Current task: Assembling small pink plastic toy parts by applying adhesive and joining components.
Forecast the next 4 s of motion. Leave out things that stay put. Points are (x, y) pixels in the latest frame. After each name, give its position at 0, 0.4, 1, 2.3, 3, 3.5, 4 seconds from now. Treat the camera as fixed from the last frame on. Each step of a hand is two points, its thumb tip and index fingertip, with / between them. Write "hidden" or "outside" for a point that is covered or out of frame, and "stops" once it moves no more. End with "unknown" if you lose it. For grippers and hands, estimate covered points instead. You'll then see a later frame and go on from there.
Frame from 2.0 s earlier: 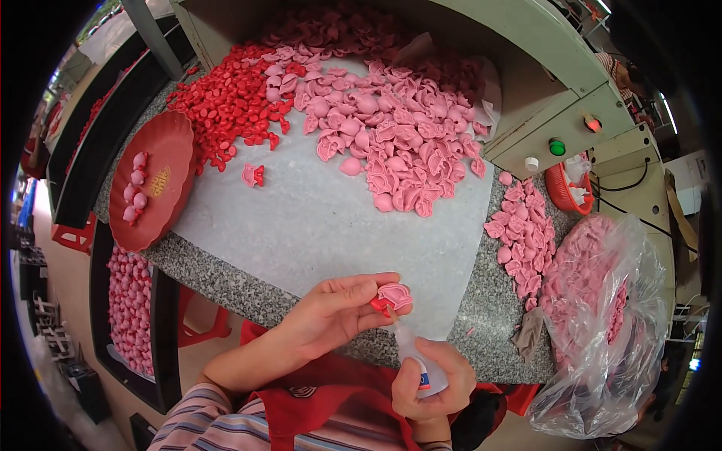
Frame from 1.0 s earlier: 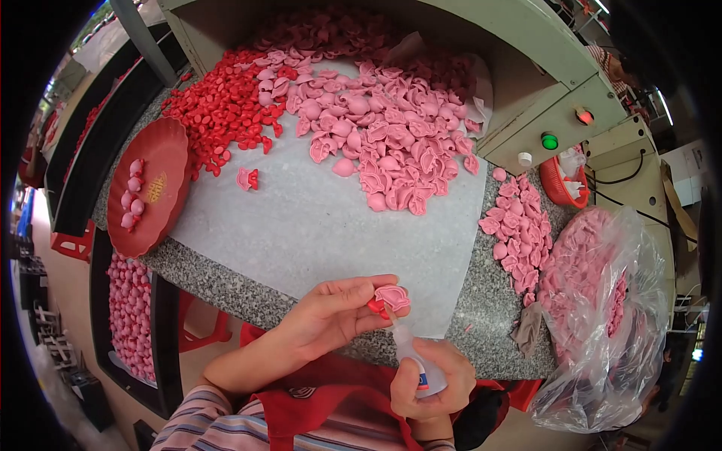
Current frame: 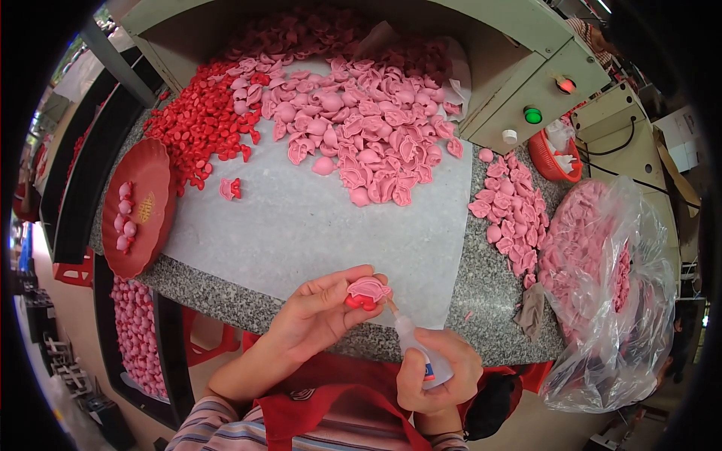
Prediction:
small glue bottle: (424, 357) (428, 356) (424, 356) (413, 357) (403, 361) (405, 365) (398, 362)
pink toy half with red feet: (365, 293) (363, 289) (358, 286) (359, 280) (360, 282) (363, 285) (363, 288)
left hand: (343, 283)/(369, 267) (339, 281)/(364, 262) (334, 280)/(356, 258) (334, 273)/(356, 252) (335, 273)/(356, 254) (339, 280)/(361, 260) (340, 282)/(362, 262)
right hand: (413, 345)/(425, 329) (414, 343)/(429, 328) (412, 343)/(427, 327) (402, 344)/(412, 328) (392, 349)/(402, 334) (393, 354)/(403, 337) (387, 350)/(396, 334)

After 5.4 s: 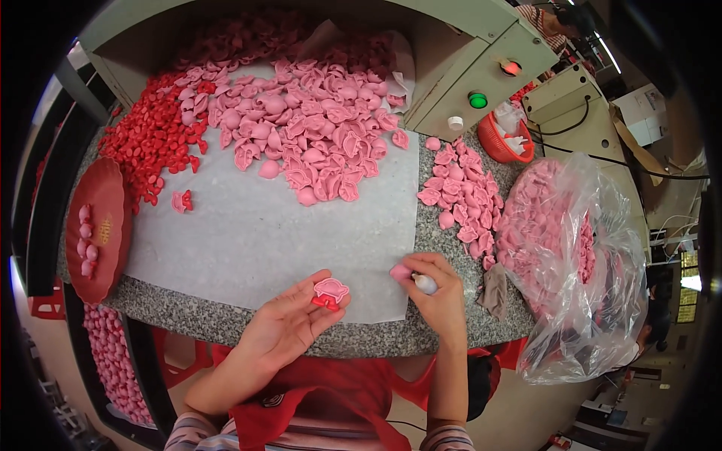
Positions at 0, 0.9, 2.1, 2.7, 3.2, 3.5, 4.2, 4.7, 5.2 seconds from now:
small glue bottle: (425, 284) (379, 336) (388, 324) (386, 307) (368, 323) (364, 324) (376, 312) stops
pink toy half with red feet: (331, 293) (340, 308) (341, 318) (328, 302) (325, 299) (318, 304) (330, 317) (333, 323) (339, 322)
pink rounded toy shell: (400, 272) (344, 305) (341, 316) (328, 299) (320, 298) (313, 303) (327, 315) (330, 320) (336, 318)
left hand: (306, 284)/(325, 272) (322, 302)/(338, 285) (330, 326)/(337, 297) (330, 322)/(334, 281) (317, 310)/(332, 279) (310, 314)/(322, 290) (307, 306)/(340, 299) (317, 307)/(340, 303) (329, 310)/(349, 300)
right hand: (410, 277)/(412, 261) (350, 318)/(352, 295) (337, 335)/(350, 309) (332, 313)/(342, 295) (328, 315)/(344, 298) (323, 320)/(335, 302) (342, 315)/(338, 289) (343, 328)/(326, 303) (345, 327)/(332, 300)

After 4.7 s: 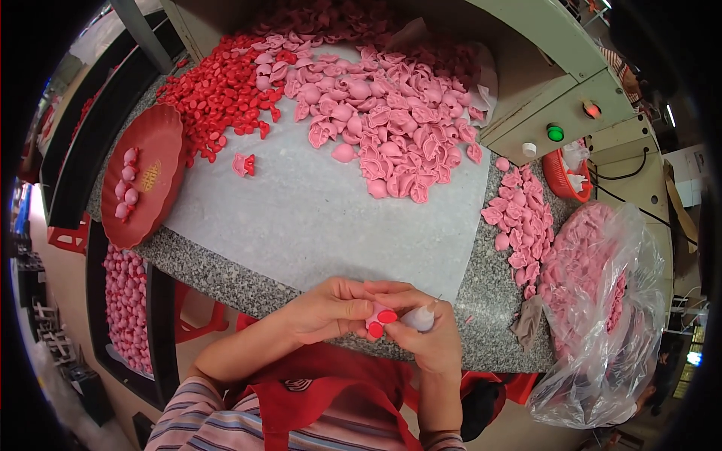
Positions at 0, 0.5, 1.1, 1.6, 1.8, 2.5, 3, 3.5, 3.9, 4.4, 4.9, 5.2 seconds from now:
small glue bottle: (420, 319) (423, 320) (423, 308) (530, 210) (556, 189) (543, 185) (530, 184) (547, 188) (545, 182) (539, 234) (444, 319) (438, 314)
pink toy half with red feet: (379, 320) (385, 320) (385, 309) (375, 270) (392, 99) hidden hidden hidden hidden (377, 30) (386, 299) (393, 303)
pink rounded toy shell: (377, 317) (383, 316) (382, 306) (371, 267) (389, 95) hidden hidden hidden hidden (377, 29) (385, 296) (391, 299)
left hand: (367, 301)/(390, 302) (379, 307)/(398, 301) (372, 292)/(396, 294) (360, 250)/(383, 251) (388, 90)/(391, 100) (456, 73)/(446, 64) (542, 191)/(543, 171) (534, 205)/(553, 194) (387, 14)/(379, 12) (379, 24)/(380, 28) (368, 275)/(403, 293) (379, 281)/(401, 293)
right hand: (388, 328)/(378, 299) (390, 326)/(385, 297) (392, 314)/(384, 286) (507, 187)/(505, 183) (541, 166)/(542, 168) (543, 159)/(545, 162) (539, 162)/(543, 166) (541, 165)/(556, 169) (540, 163)/(557, 168) (514, 201)/(522, 194) (407, 309)/(406, 273) (400, 310)/(403, 280)

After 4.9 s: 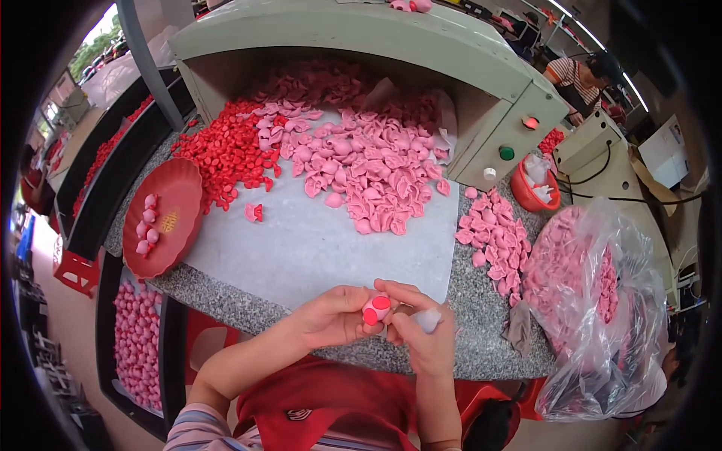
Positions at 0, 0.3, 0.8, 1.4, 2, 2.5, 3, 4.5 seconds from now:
small glue bottle: (426, 320) (423, 319) (420, 315) (417, 326) (400, 324) (407, 328) (413, 321) (378, 302)
pink toy half with red feet: (376, 308) (386, 313) (386, 311) (373, 299) (369, 304) (373, 302) (374, 306) (142, 198)
pink rounded toy shell: (375, 306) (384, 310) (382, 308) (370, 295) (367, 300) (370, 299) (370, 305) (141, 197)
left hand: (358, 287)/(389, 303) (369, 295)/(390, 306) (377, 295)/(394, 304) (378, 319)/(384, 289) (373, 315)/(377, 293) (368, 315)/(378, 283) (361, 319)/(371, 296) (180, 206)/(170, 190)
right hand: (394, 315)/(389, 286) (390, 319)/(389, 293) (391, 319)/(391, 296) (380, 330)/(396, 285) (359, 326)/(377, 283) (371, 326)/(384, 294) (380, 317)/(384, 297) (347, 301)/(352, 287)

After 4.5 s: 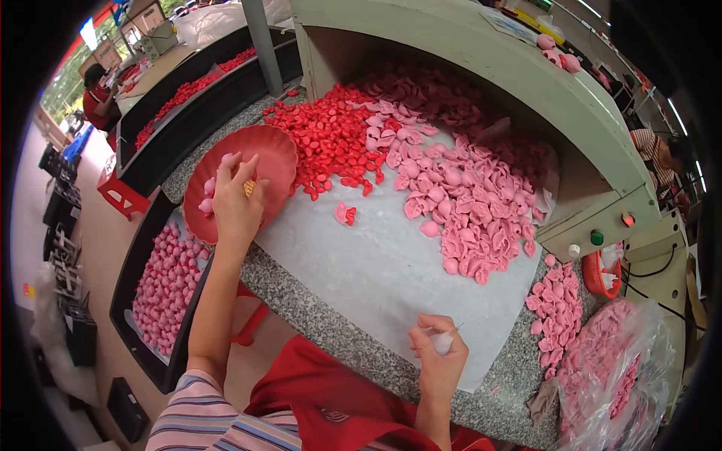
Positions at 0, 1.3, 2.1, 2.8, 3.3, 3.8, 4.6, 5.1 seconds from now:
small glue bottle: (442, 342) (465, 368) (468, 405) (465, 403) (465, 406) (466, 406) (476, 404) (479, 404)
pink toy half with red feet: (230, 161) (256, 153) stops
pink rounded toy shell: (230, 160) (256, 152) stops
pink toy half with red feet: (345, 214) (447, 335) (444, 336) (444, 342) (442, 345) (443, 347) (435, 346) (435, 342)
left hand: (266, 178)/(260, 157) (439, 332)/(455, 319) (432, 322)/(454, 316) (433, 325)/(454, 325) (432, 326)/(453, 328) (432, 329)/(454, 331) (424, 332)/(447, 324) (422, 328)/(446, 318)
right hand: (412, 331)/(422, 319) (433, 362)/(467, 334) (453, 397)/(476, 387) (452, 394)/(472, 382) (451, 395)/(470, 385) (453, 394)/(471, 385) (465, 393)/(484, 384) (468, 396)/(483, 384)

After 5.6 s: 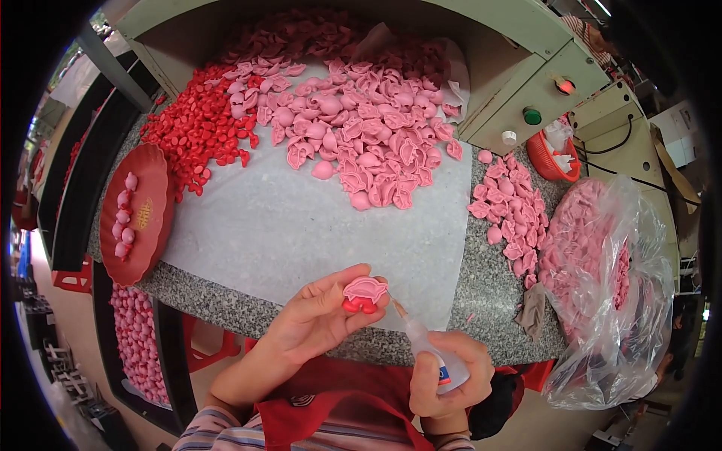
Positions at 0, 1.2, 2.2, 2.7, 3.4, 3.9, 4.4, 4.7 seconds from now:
small glue bottle: (437, 361) (414, 369) (408, 373) (433, 338) (469, 284) (412, 277) (425, 288) (416, 304)
pink toy half with red feet: (363, 294) hidden (368, 297) (356, 288) (369, 289) (332, 272) (330, 276) (346, 284)
pink rounded toy shell: (494, 235) (494, 235) (494, 235) (494, 235) (445, 260) (395, 265) (392, 273) (386, 281)
right hand: (420, 354)/(437, 337) (398, 357)/(409, 344) (392, 361)/(404, 345) (426, 338)/(435, 316) (467, 271)/(468, 257) (402, 280)/(404, 263) (409, 290)/(400, 272) (401, 291)/(396, 276)

